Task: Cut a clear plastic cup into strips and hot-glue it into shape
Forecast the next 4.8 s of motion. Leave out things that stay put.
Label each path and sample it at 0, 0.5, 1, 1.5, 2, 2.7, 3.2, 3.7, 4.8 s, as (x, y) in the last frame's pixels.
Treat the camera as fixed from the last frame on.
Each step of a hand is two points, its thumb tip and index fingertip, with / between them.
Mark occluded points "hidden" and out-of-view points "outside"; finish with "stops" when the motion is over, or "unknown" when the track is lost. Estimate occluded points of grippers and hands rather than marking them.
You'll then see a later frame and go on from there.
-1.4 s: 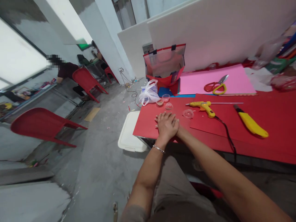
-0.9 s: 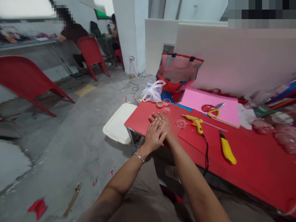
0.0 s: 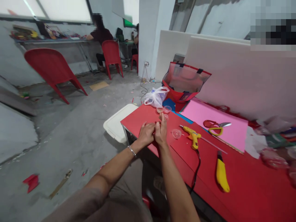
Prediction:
left hand: (155, 132)/(159, 126) (151, 120)/(152, 118) (151, 120)/(150, 117) (151, 120)/(151, 118) stops
right hand: (158, 123)/(162, 113) (150, 125)/(155, 115) (149, 127)/(155, 116) (151, 126)/(156, 117) (151, 126)/(155, 117) stops

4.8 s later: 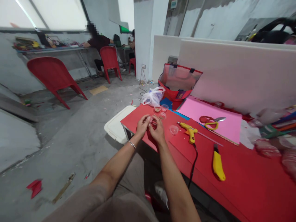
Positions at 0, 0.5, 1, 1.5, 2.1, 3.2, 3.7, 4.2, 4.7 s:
right hand: (150, 124)/(152, 116) (151, 123)/(153, 117) (150, 123)/(154, 116) (151, 123)/(154, 115) (151, 122)/(154, 116) (153, 122)/(155, 115) (154, 121)/(155, 114) (157, 121)/(155, 118) (157, 121)/(155, 120)

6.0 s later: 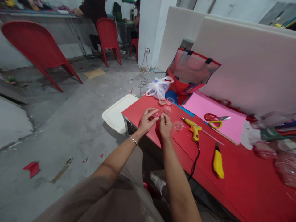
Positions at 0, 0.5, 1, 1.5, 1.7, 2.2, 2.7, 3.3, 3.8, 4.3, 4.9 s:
clear plastic cup piece: (157, 114) (156, 114) (156, 115) (157, 115) (157, 115) (156, 115) (155, 113) (152, 112) (146, 130) (172, 178) (137, 157)
left hand: (158, 118)/(158, 110) (158, 118)/(157, 110) (158, 118)/(158, 110) (159, 118)/(158, 111) (159, 118)/(158, 111) (158, 118)/(156, 110) (157, 116)/(155, 109) (154, 114)/(152, 108) (151, 131)/(149, 123) (172, 187)/(172, 167) (132, 159)/(145, 145)
right hand: (163, 116)/(160, 114) (163, 116)/(162, 113) (163, 116)/(161, 114) (163, 116)/(161, 114) (163, 116)/(161, 114) (165, 116)/(162, 114) (163, 117)/(162, 115) (151, 122)/(154, 116) (148, 154)/(150, 143) (168, 195)/(192, 166) (130, 168)/(149, 143)

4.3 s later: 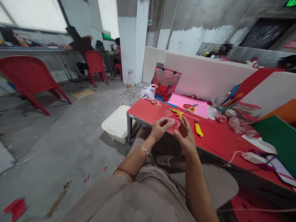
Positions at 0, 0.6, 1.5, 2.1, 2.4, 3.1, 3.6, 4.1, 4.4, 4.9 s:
clear plastic cup piece: (173, 125) (153, 119) (154, 121) (159, 123) (158, 122) (180, 132) (188, 137) (194, 140) (200, 142) (190, 133)
left hand: (174, 123)/(172, 122) (152, 115)/(154, 115) (154, 120)/(155, 118) (158, 121)/(160, 119) (158, 121)/(161, 118) (186, 136)/(183, 128) (195, 142)/(187, 130) (200, 147)/(192, 133) (203, 151)/(198, 136) (194, 138)/(190, 129)
right hand: (174, 131)/(181, 118) (151, 124)/(157, 111) (152, 127)/(157, 116) (155, 129)/(162, 118) (157, 128)/(162, 117) (179, 139)/(184, 126) (189, 142)/(190, 130) (197, 147)/(196, 133) (202, 149)/(201, 135) (191, 139)/(193, 128)

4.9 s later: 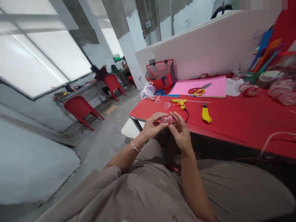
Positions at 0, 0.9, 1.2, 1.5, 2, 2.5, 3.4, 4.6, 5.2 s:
clear plastic cup piece: (167, 120) (154, 115) (153, 116) (156, 118) (144, 121) (144, 125) (152, 112) (154, 106) (155, 106)
left hand: (169, 124)/(168, 116) (153, 114)/(154, 112) (153, 115)/(155, 114) (155, 118)/(157, 115) (144, 123)/(145, 118) (146, 127)/(145, 122) (153, 112)/(153, 109) (156, 107)/(155, 104) (156, 107)/(155, 103)
right hand: (168, 126)/(172, 114) (153, 120)/(156, 111) (153, 120)/(155, 111) (155, 122)/(158, 113) (142, 124)/(148, 116) (142, 127)/(144, 119) (150, 116)/(155, 108) (157, 109)/(154, 102) (157, 109)/(154, 101)

